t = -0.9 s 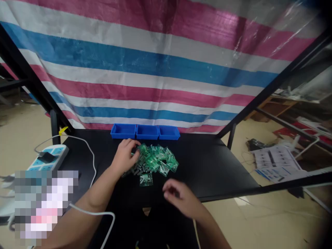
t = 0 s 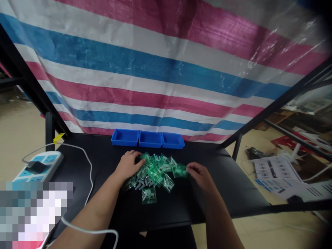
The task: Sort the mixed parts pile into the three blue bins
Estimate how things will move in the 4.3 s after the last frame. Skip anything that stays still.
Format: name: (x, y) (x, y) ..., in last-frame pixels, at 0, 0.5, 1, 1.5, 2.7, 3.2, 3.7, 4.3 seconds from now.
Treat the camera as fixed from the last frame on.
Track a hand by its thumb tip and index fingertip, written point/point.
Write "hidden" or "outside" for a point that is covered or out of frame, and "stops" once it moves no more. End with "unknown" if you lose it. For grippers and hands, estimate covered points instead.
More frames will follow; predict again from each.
small green parts bag: (179, 170) (172, 140) (172, 140) hidden hidden hidden hidden hidden
small green parts bag: hidden hidden (160, 157) (173, 139) (174, 140) hidden hidden hidden
small green parts bag: hidden hidden hidden (165, 159) (163, 159) (173, 140) (173, 140) hidden
small green parts bag: hidden hidden hidden hidden hidden (150, 159) (154, 161) (173, 140)
left hand: (144, 159)/(143, 155) (143, 158)/(143, 157) (149, 158)/(149, 158) (147, 157)/(148, 156) (144, 159)/(144, 153) (144, 159)/(145, 154) (149, 160)/(151, 154) (147, 158)/(148, 154)
right hand: (187, 168)/(187, 169) (179, 143)/(183, 144) (161, 160)/(159, 155) (174, 144)/(174, 144) (167, 157)/(168, 158) (173, 145)/(177, 141) (159, 161)/(157, 161) (171, 148)/(175, 144)

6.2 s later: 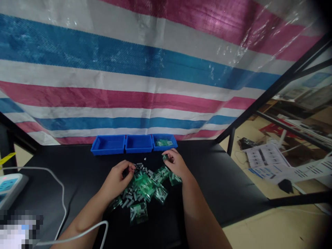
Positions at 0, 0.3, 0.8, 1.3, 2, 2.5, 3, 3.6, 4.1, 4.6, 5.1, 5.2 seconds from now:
small green parts bag: (168, 159) (165, 145) (163, 142) (163, 142) hidden hidden hidden hidden hidden hidden hidden hidden
small green parts bag: (162, 174) (162, 174) (162, 174) (160, 168) (163, 141) (163, 141) hidden hidden hidden hidden hidden hidden
small green parts bag: hidden hidden hidden hidden (153, 165) (160, 154) (162, 141) (162, 141) hidden hidden hidden hidden
small green parts bag: (175, 178) (175, 178) (175, 178) (175, 178) (175, 178) (175, 178) (175, 178) (171, 181) (163, 140) stops
right hand: (165, 160)/(162, 155) (168, 148)/(170, 143) (164, 170)/(160, 162) (163, 166)/(165, 164) (159, 159)/(160, 154) (162, 155)/(163, 155) (162, 152)/(163, 150) (177, 178)/(175, 176) (169, 143)/(175, 143) (167, 143)/(164, 141) (143, 180)/(138, 170) (141, 182)/(135, 174)

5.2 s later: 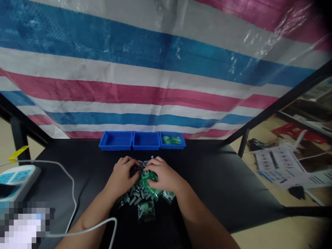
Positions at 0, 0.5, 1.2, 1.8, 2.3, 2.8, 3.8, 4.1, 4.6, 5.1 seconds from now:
small green parts bag: (149, 176) (148, 173) (167, 139) (166, 140) (171, 141) (171, 141) hidden hidden hidden hidden
small green parts bag: hidden hidden (152, 183) (152, 183) (152, 181) (156, 178) (168, 138) (172, 139) stops
small green parts bag: hidden hidden (154, 191) (154, 191) (154, 191) (154, 191) (154, 191) (154, 191) (154, 191) (159, 182)
right hand: (149, 182)/(143, 173) (149, 177)/(145, 169) (168, 138)/(165, 137) (166, 144)/(165, 146) (157, 187)/(154, 174) (161, 179)/(161, 179) (162, 143)/(162, 138) (161, 143)/(160, 138) (159, 184)/(159, 171) (162, 182)/(160, 173)

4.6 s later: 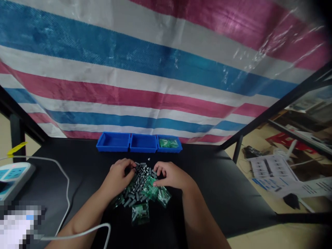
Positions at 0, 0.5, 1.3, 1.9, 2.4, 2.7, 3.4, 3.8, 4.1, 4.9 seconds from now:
small green parts bag: (151, 189) (154, 184) (169, 144) (169, 144) (169, 144) (169, 144) hidden hidden hidden hidden
small green parts bag: hidden hidden hidden (130, 185) (129, 178) (134, 173) (169, 143) stops
left hand: (133, 169)/(136, 168) (134, 168)/(135, 168) (134, 169)/(135, 167) (132, 169)/(135, 166) (129, 187)/(138, 168) (136, 180)/(139, 160) (140, 176)/(143, 162) (139, 176)/(143, 174) stops

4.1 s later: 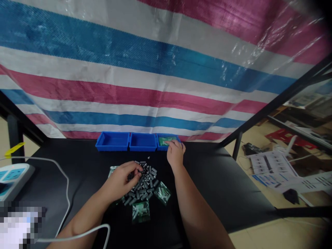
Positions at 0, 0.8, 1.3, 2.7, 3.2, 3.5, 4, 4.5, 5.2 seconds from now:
small green parts bag: (163, 193) (163, 193) (163, 192) (167, 141) (167, 141) (167, 141) (167, 141) (167, 141) hidden
small green parts bag: (113, 172) (113, 172) hidden hidden hidden hidden (118, 171) (131, 164) (166, 141)
left hand: (140, 173)/(143, 172) (138, 172)/(141, 171) (135, 168)/(138, 167) (136, 169)/(139, 169) (136, 169)/(138, 169) (127, 163)/(129, 161) (119, 168)/(119, 166) (129, 160)/(124, 154) (134, 165)/(135, 164)
right hand: (170, 146)/(165, 142) (162, 149)/(163, 143) (164, 191)/(165, 184) (177, 143)/(174, 142) (170, 145)/(168, 140) (161, 157)/(158, 153) (153, 164)/(149, 163) (146, 167)/(144, 156) (170, 143)/(166, 141)

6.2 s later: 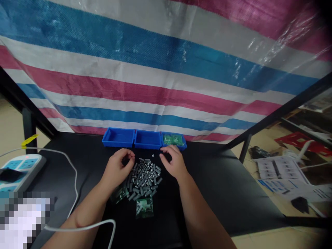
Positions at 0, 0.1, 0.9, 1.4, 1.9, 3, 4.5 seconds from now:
small green parts bag: (145, 207) (145, 207) (146, 182) (175, 140) (173, 139) hidden hidden
small green parts bag: (120, 195) (120, 195) (121, 187) (125, 175) (132, 165) (173, 139) (173, 139)
left hand: (134, 158)/(134, 158) (132, 155)/(132, 157) (119, 187)/(119, 180) (126, 174)/(123, 174) (136, 165)/(131, 163) (142, 167)/(141, 167) (135, 164)/(135, 161)
right hand: (161, 155)/(161, 151) (153, 176)/(155, 170) (151, 184)/(152, 181) (189, 143)/(186, 140) (182, 144)/(178, 143) (177, 144)/(173, 141) (170, 150)/(170, 145)

